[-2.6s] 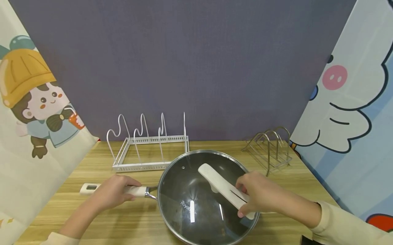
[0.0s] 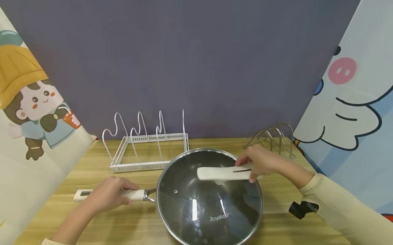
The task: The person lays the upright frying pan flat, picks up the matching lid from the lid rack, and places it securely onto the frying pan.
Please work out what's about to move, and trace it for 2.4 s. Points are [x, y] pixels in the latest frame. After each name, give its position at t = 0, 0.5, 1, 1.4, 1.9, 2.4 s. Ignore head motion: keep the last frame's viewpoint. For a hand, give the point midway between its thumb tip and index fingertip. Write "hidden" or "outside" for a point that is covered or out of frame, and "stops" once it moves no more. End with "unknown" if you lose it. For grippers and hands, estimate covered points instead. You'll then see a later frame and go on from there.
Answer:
left hand: [136, 199] [136, 198] [137, 194] [137, 192] [134, 192] [126, 185]
right hand: [245, 177] [245, 176] [244, 176] [245, 175] [249, 173] [264, 161]

